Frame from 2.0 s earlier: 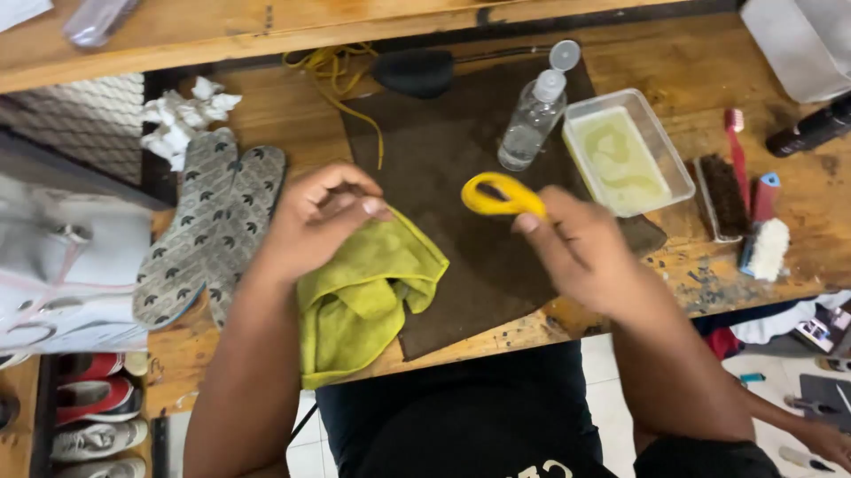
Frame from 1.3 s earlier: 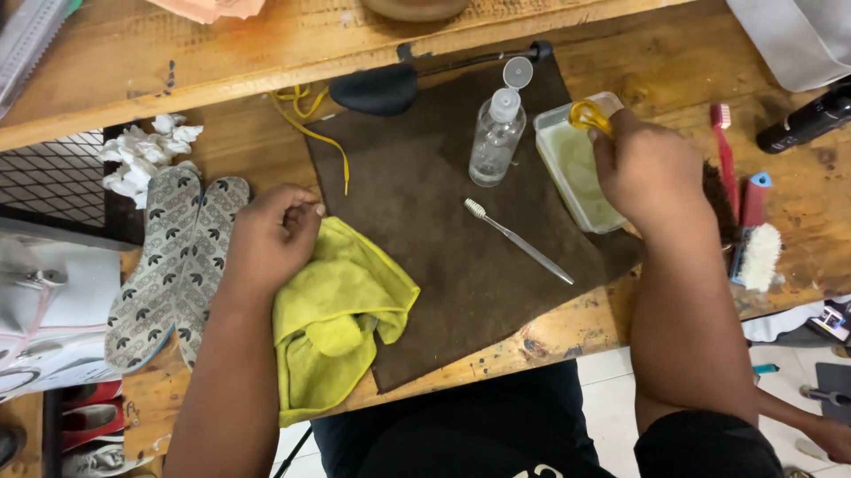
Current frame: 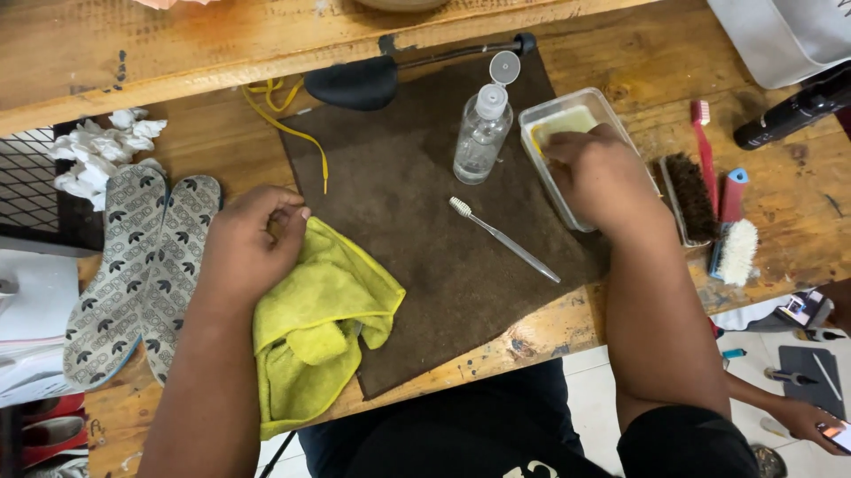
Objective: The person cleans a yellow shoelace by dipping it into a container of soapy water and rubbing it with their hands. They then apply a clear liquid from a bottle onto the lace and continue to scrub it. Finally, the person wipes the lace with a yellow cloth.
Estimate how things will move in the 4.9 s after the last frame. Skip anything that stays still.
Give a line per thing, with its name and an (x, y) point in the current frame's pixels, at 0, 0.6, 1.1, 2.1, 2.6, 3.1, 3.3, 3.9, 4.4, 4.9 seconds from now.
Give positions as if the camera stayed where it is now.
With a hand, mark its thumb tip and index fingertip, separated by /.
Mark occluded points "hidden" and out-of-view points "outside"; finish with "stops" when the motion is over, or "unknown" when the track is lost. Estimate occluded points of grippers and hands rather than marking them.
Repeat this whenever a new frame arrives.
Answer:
yellow shoelace: (537, 138) (542, 143) (549, 153) (555, 150) (547, 146) (560, 145) (554, 152) (558, 143) (550, 149) (557, 146)
right hand: (556, 173)/(548, 162) (561, 172)/(556, 164) (585, 191)/(569, 183) (588, 164)/(577, 166) (569, 182)/(577, 170) (588, 149)/(590, 143) (567, 175)/(563, 172) (582, 155)/(586, 150) (560, 171)/(560, 154) (582, 152)/(579, 139)

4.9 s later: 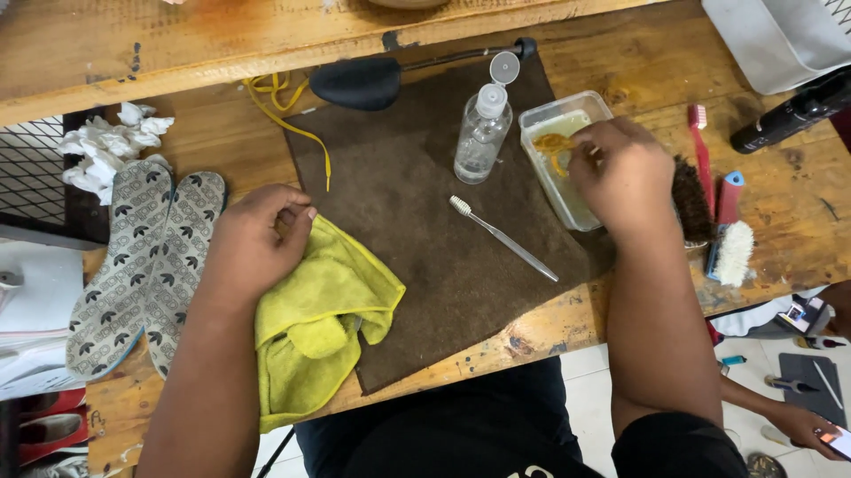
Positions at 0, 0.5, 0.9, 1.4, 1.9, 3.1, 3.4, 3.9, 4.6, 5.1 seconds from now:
yellow shoelace: (557, 147) (563, 156) (560, 159) (586, 135) (605, 129) (592, 155) (588, 156) (614, 129) (627, 128) (605, 157)
right hand: (581, 153)/(578, 141) (564, 168)/(570, 149) (580, 172)/(572, 162) (604, 124)/(608, 116) (631, 112)/(636, 104) (613, 101)/(595, 141) (598, 101)/(588, 138) (589, 106)/(594, 127) (611, 101)/(597, 157) (630, 97)/(609, 152)

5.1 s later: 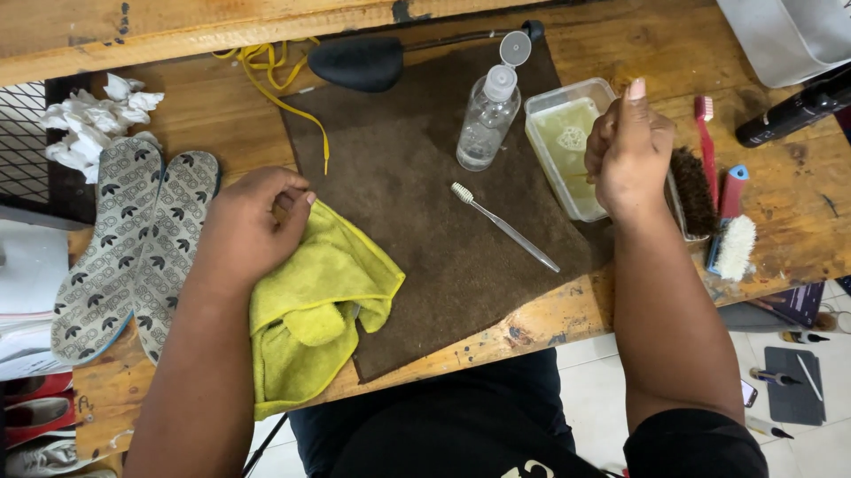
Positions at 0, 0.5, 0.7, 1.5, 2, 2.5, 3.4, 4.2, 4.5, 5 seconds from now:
yellow shoelace: (613, 147) (590, 176) (588, 175) (583, 175) (583, 174) (588, 171) (603, 153) (609, 157) (613, 144) (634, 136)
left hand: (308, 197)/(307, 194) (306, 198)/(308, 195) (307, 197)/(306, 194) (307, 199)/(307, 196) (306, 198)/(308, 194) (305, 198)/(307, 191) (343, 213)/(339, 203) (582, 174)/(576, 168) (598, 151)/(586, 160) (617, 151)/(636, 148)
right hand: (642, 85)/(617, 142) (646, 92)/(630, 153) (648, 95)/(630, 153) (646, 97)/(629, 155) (657, 99)/(630, 153) (687, 102)/(654, 149) (740, 112)/(671, 142) (761, 127)/(681, 151) (773, 118)/(690, 151) (689, 97)/(635, 123)

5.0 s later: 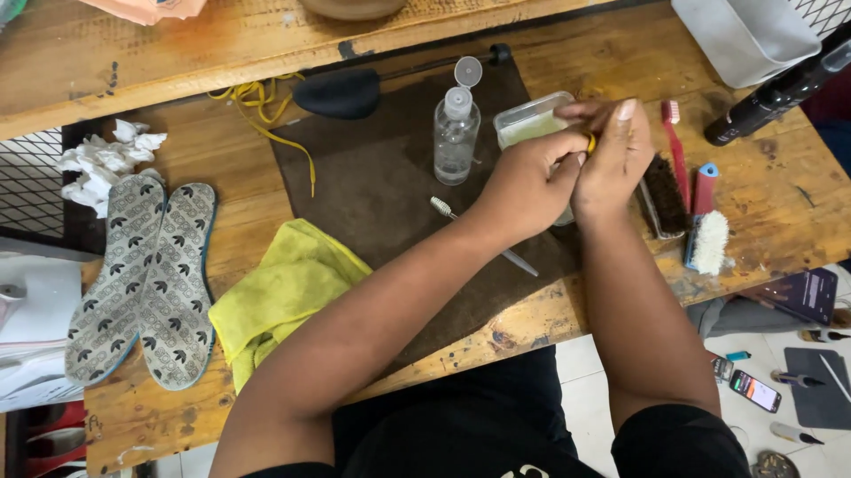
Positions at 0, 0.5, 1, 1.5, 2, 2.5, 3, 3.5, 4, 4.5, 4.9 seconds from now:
yellow shoelace: (589, 142) (588, 142) (588, 142) (517, 174) (444, 206) (367, 240) (325, 222) (327, 227) (340, 230) (351, 241) (352, 246)
clear flip-top bottle: (455, 137) (455, 137) (455, 137) (455, 137) (455, 137) (455, 137) (455, 137) (452, 132) (398, 164) (382, 170) (372, 175)
left hand: (577, 157)/(594, 153) (566, 156)/(534, 169) (450, 235)/(442, 217) (369, 242)/(374, 222) (366, 233)/(369, 221) (307, 197)/(383, 201) (298, 181)/(341, 183) (282, 182)/(344, 184) (297, 182)/(360, 193) (314, 183)/(367, 202) (310, 183)/(364, 205)
right hand: (631, 104)/(590, 131) (592, 116)/(557, 156) (618, 101)/(591, 156) (611, 98)/(585, 149) (601, 107)/(589, 154) (343, 274)/(372, 230) (418, 184)/(428, 151) (435, 148)/(477, 96) (394, 173)/(382, 135) (360, 179)/(339, 177) (347, 186)/(324, 186)

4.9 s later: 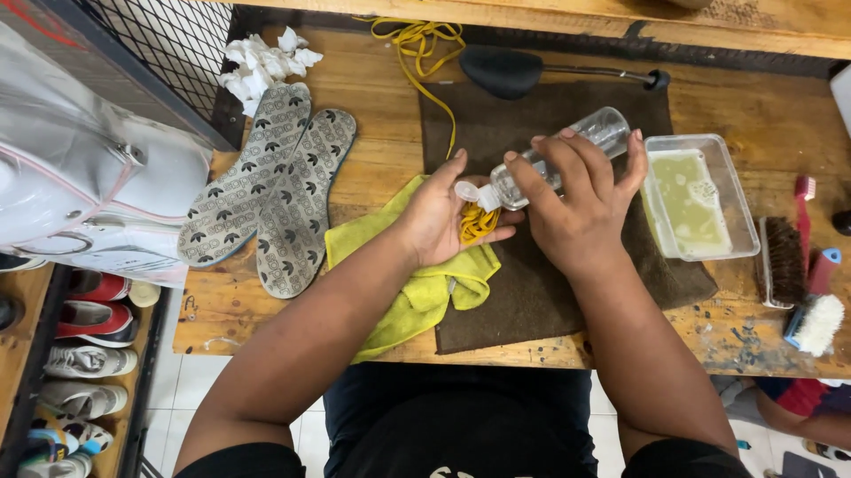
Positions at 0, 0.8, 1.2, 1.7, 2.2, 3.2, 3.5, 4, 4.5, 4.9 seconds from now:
yellow shoelace: (479, 220) (474, 217) (476, 207) (476, 205) (475, 202) hidden hidden hidden hidden hidden
clear flip-top bottle: (558, 159) (557, 162) (545, 166) (616, 132) stops
left hand: (465, 148)/(502, 186) (458, 144)/(502, 179) (457, 143)/(500, 177) (459, 146)/(507, 176) (460, 148)/(504, 176) (468, 169)/(498, 155) (468, 172)/(497, 159) (444, 163)/(499, 142) (465, 178)/(520, 162) (465, 159)/(515, 163)
right hand: (526, 162)/(508, 156) (532, 165)/(514, 159) (531, 174)/(533, 137) (594, 142)/(650, 109) (628, 149)/(706, 109) (463, 254)/(451, 172) (478, 225)/(475, 139) (494, 198)/(497, 114) (486, 184)/(492, 133) (437, 305)/(419, 233)

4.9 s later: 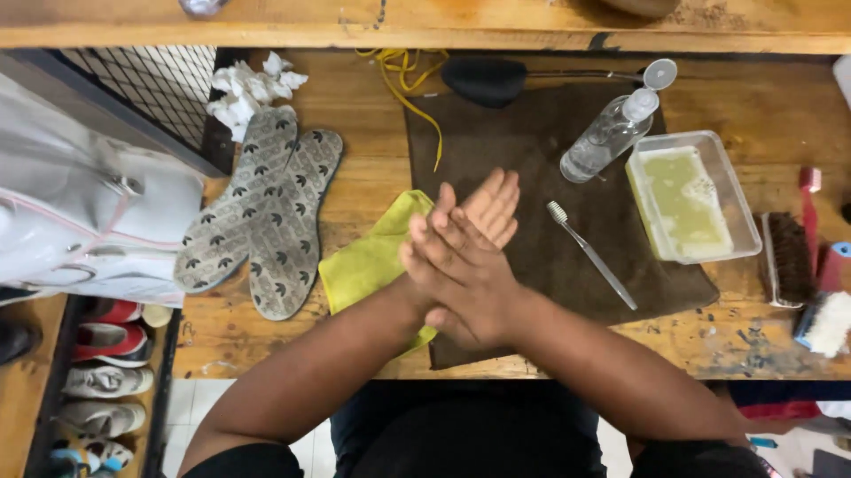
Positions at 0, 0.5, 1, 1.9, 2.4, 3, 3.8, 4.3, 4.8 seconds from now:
yellow shoelace: hidden hidden hidden hidden hidden hidden hidden (445, 233) (467, 202)
left hand: (449, 174)/(503, 173) (461, 184)/(497, 172) (458, 180)/(485, 162) (472, 209)/(494, 190) (453, 213)/(498, 168) (479, 229)/(461, 165) (444, 187)/(477, 156) (442, 182)/(471, 146) (452, 175)/(467, 142)
right hand: (426, 324)/(404, 252) (452, 215)/(452, 143) (462, 219)/(454, 146) (437, 244)/(449, 155) (440, 299)/(414, 242) (475, 215)/(480, 179) (480, 208)/(474, 136) (427, 311)/(413, 264) (459, 230)/(490, 148)

